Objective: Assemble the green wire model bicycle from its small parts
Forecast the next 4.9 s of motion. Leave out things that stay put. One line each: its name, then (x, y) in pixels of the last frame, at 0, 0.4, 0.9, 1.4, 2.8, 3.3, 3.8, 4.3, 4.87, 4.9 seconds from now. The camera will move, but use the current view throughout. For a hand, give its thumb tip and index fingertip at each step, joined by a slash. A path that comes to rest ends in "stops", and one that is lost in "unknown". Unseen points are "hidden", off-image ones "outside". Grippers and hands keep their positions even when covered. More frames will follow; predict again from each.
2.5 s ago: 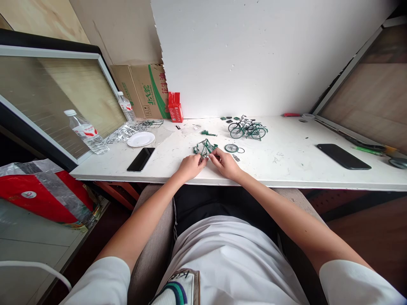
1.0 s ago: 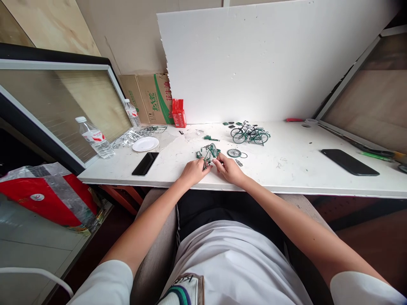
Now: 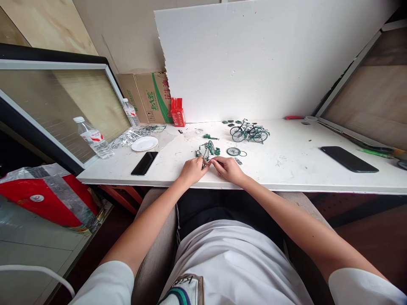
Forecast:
partly assembled green model bicycle: (206, 153) (206, 153) (206, 153) (206, 153) (199, 148) (196, 146) (193, 143) stops
small thin screwdriver: (212, 161) (212, 161) (213, 160) (213, 159) (219, 152) (227, 147) (219, 152) (216, 151) hidden hidden
left hand: (209, 164)/(204, 162) (209, 165)/(204, 162) (209, 164)/(204, 163) (208, 164)/(204, 163) (194, 148)/(194, 156) (196, 148)/(192, 153) (201, 151)/(198, 150) stops
right hand: (212, 161)/(212, 168) (212, 160)/(213, 169) (212, 159)/(215, 164) (212, 159)/(216, 164) (223, 148)/(218, 156) (226, 146)/(222, 153) (218, 151)/(218, 157) (216, 153)/(217, 153) stops

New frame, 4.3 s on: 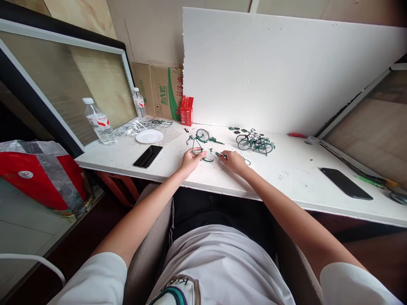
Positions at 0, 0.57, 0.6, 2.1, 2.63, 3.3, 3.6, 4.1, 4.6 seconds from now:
partly assembled green model bicycle: (199, 145) (199, 145) (199, 144) (209, 146) stops
left hand: (206, 152)/(201, 149) (206, 153)/(201, 150) (206, 153)/(201, 150) (218, 160)/(214, 155) (219, 161)/(215, 155) stops

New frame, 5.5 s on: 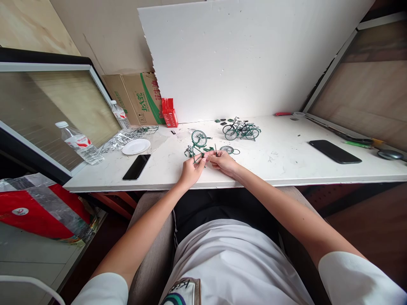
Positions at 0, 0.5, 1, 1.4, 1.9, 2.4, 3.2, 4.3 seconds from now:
small thin screwdriver: (216, 149) (215, 149) (215, 149) (215, 149) (211, 155) (211, 155) (207, 147) (206, 153)
right hand: (206, 156)/(206, 158) (206, 156)/(206, 159) (206, 155)/(206, 159) (205, 155)/(207, 160) (205, 153)/(209, 161) (205, 154)/(206, 161) (211, 148)/(211, 149) (210, 151)/(208, 153)

